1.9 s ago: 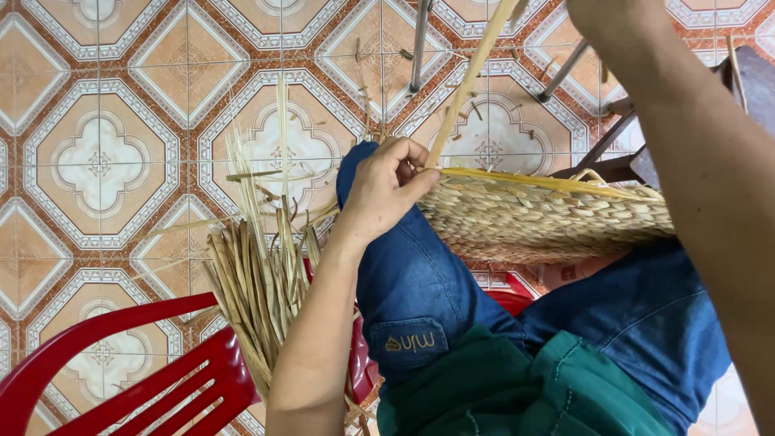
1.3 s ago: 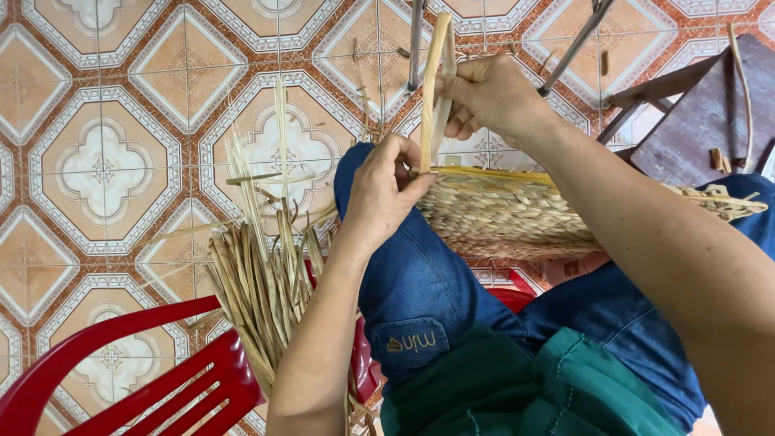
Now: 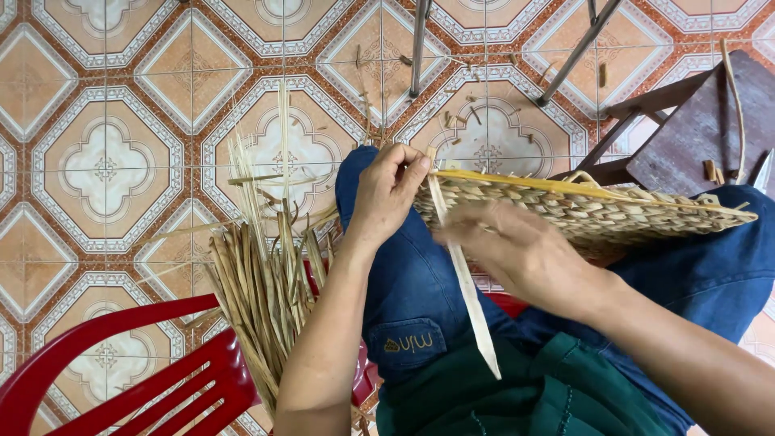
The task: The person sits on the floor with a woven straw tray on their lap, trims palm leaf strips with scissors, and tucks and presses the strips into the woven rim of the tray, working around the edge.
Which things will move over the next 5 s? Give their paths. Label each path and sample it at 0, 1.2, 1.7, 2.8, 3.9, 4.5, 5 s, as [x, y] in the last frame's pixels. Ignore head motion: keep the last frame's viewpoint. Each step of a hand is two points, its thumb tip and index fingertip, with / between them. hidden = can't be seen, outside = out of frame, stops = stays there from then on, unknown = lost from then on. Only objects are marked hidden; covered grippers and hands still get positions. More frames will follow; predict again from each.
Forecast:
woven straw tray with yellow rim: [569, 216] [562, 219] [553, 217] [545, 216] [564, 213] [512, 223] [589, 204]
flat pale palm leaf strip: [464, 274] [431, 53] [444, 38] [420, 48] [467, 264] [596, 219] [442, 99]
left hand: [427, 159]/[420, 164] [433, 161]/[429, 163] [446, 178]/[432, 164] [442, 175]/[427, 164] [422, 150]/[424, 164] [423, 168]/[421, 163] [425, 178]/[425, 169]
right hand: [469, 275]/[440, 256] outside [461, 53]/[457, 69] [431, 97]/[435, 113] [504, 364]/[500, 358] [530, 223]/[520, 215] [429, 132]/[430, 110]

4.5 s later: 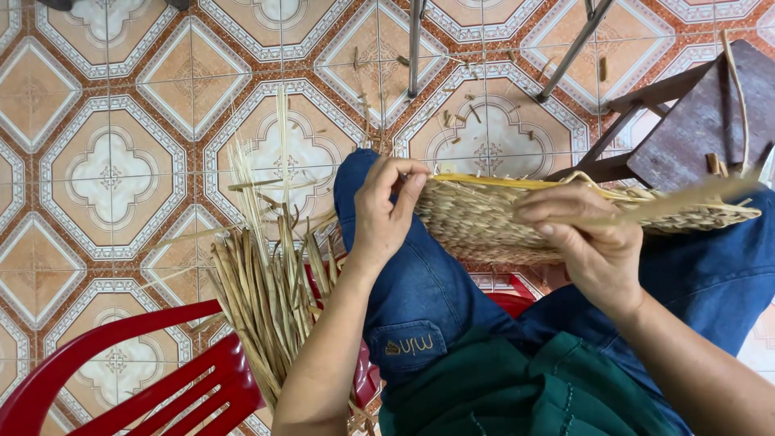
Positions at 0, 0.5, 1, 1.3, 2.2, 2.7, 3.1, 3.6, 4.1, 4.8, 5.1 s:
woven straw tray with yellow rim: [515, 225] [593, 204] [556, 217] [549, 217] [544, 218] [582, 216] [571, 215] [584, 215] [593, 220] [554, 218] [565, 215]
flat pale palm leaf strip: [599, 220] [438, 104] [439, 71] [440, 59] [424, 99] [436, 132] [482, 271] [542, 255] [565, 272] [491, 78] [492, 66]
left hand: [423, 172]/[421, 167] [425, 182]/[425, 172] [434, 171]/[429, 166] [443, 180]/[429, 170] [436, 187]/[423, 163] [439, 163]/[432, 166] [435, 162]/[428, 169] [433, 163]/[423, 162] [433, 186]/[438, 174] [435, 170]/[432, 163] [434, 177]/[432, 164]
right hand: [533, 225]/[522, 218] [426, 138]/[426, 115] unknown

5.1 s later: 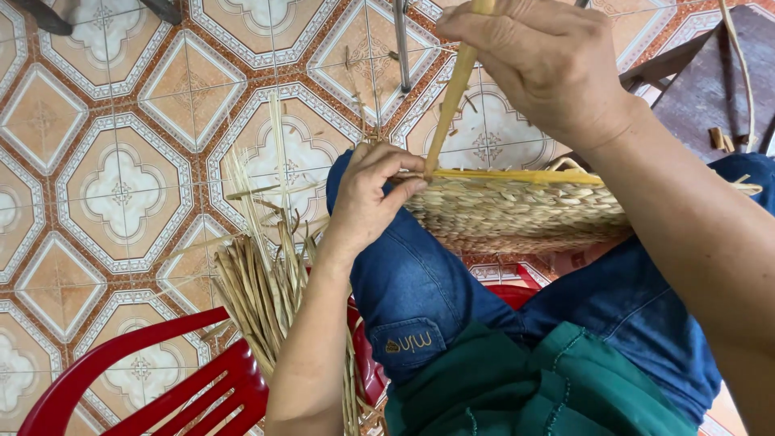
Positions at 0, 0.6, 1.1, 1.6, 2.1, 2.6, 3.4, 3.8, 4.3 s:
woven straw tray with yellow rim: [557, 212] [556, 210] [562, 208] [553, 212] [541, 214] [536, 214] [546, 220] [579, 207] [607, 202]
flat pale palm leaf strip: [463, 70] [483, 62] [504, 81] [453, 72] [424, 114] [429, 116] [431, 129] [414, 126] [447, 199]
left hand: [423, 182]/[420, 169] [435, 164]/[428, 161] [442, 156]/[441, 152] [437, 174]/[424, 169] [422, 177]/[416, 164] [430, 184]/[417, 172] [428, 162]/[420, 166] [418, 164]/[413, 167] [420, 166]/[409, 171]
right hand: [486, 48]/[462, 28] [501, 36]/[496, 48] [527, 66]/[527, 76] [453, 62]/[442, 74] [423, 120]/[419, 128] [421, 118]/[419, 124] [461, 135]/[462, 114] [445, 200]/[439, 189] [528, 221]/[500, 199]

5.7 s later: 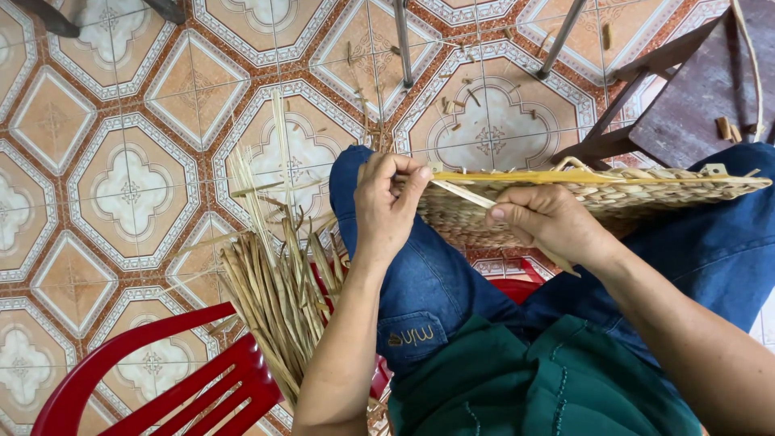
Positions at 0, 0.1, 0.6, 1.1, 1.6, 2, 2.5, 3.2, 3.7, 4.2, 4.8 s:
woven straw tray with yellow rim: [587, 201] [587, 205] [620, 197] [557, 208] [555, 208] [553, 208] [555, 207] [566, 206] [569, 203] [542, 218] [561, 206]
flat pale palm leaf strip: [490, 206] [498, 214] [517, 152] [475, 112] [474, 100] [469, 109] [457, 147] [437, 238] [446, 242] [471, 90] [451, 91]
left hand: [427, 172]/[418, 175] [421, 176]/[417, 173] [438, 175]/[439, 162] [438, 165]/[440, 159] [446, 177]/[433, 163] [445, 176]/[434, 142] [439, 169]/[435, 161] [439, 165]/[430, 159] [426, 178]/[437, 164] [413, 184]/[428, 144] [437, 176]/[429, 158]
right hand: [496, 214]/[491, 226] [497, 217]/[491, 232] [545, 169]/[506, 175] [487, 93]/[481, 89] [469, 94]/[461, 102] [466, 111]/[456, 116] [461, 148]/[461, 139] [448, 308]/[444, 299] [451, 226]/[430, 216] [457, 110]/[456, 93] [461, 78]/[456, 75]

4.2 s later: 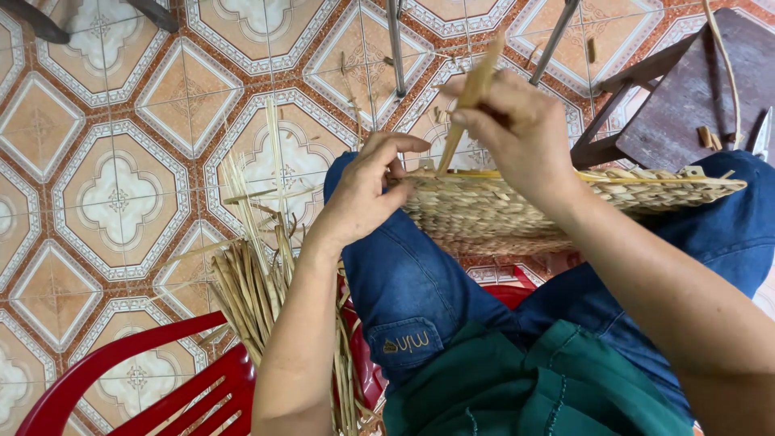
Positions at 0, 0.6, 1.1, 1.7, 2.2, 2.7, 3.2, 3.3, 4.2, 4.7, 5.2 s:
woven straw tray with yellow rim: [539, 224] [557, 212] [551, 216] [549, 217] [553, 218] [549, 218] [578, 212] [578, 209] [578, 209] [554, 214] [556, 212]
flat pale palm leaf strip: [470, 97] [448, 98] [448, 116] [447, 121] [450, 122] [446, 142] [450, 149] [447, 207] [461, 234] [454, 112] [454, 121]
left hand: [411, 190]/[426, 150] [435, 181]/[427, 163] [443, 184]/[428, 155] [442, 185]/[429, 166] [438, 189]/[432, 158] [443, 174]/[431, 166] [445, 166]/[431, 163] [445, 167]/[430, 165] [448, 195]/[445, 173] [441, 161]/[438, 165] [457, 181]/[442, 171]
right hand: [455, 117]/[455, 100] [459, 85]/[454, 82] [446, 112]/[438, 116] [449, 127]/[441, 130] [445, 124]/[440, 131] [447, 148]/[439, 153] [454, 209]/[452, 198] [469, 248]/[466, 239] [461, 220]/[446, 205] [462, 98]/[439, 86] [461, 119]/[454, 119]

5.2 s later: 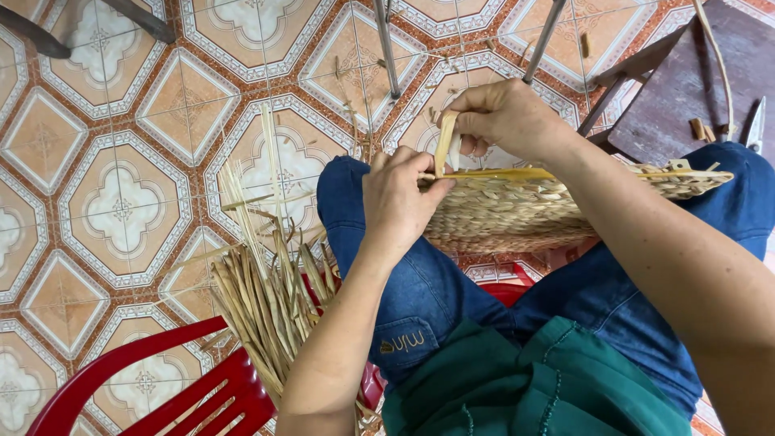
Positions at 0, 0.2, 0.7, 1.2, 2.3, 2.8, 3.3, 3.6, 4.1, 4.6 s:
woven straw tray with yellow rim: [551, 213] [551, 214] [549, 217] [535, 225] [611, 210] [586, 211] [550, 222] stops
flat pale palm leaf strip: [447, 126] [448, 125] [446, 129] [453, 160] [502, 203] [468, 239] [449, 121] [452, 132] [449, 145] [449, 147]
left hand: [452, 185]/[436, 176] [452, 185]/[434, 175] [449, 187]/[431, 172] [437, 172]/[432, 173] [439, 193]/[439, 185] [436, 197]/[453, 173] [453, 174]/[442, 173] [451, 185]/[441, 165] [450, 188]/[434, 162] [456, 191]/[440, 172]
right hand: [454, 124]/[447, 125] [454, 124]/[446, 124] [450, 130]/[444, 128] [478, 167]/[479, 140] [499, 212]/[492, 198] [476, 242]/[458, 230] [450, 105]/[440, 70] [464, 121]/[454, 113] [456, 139]/[447, 135] [457, 147]/[447, 146]

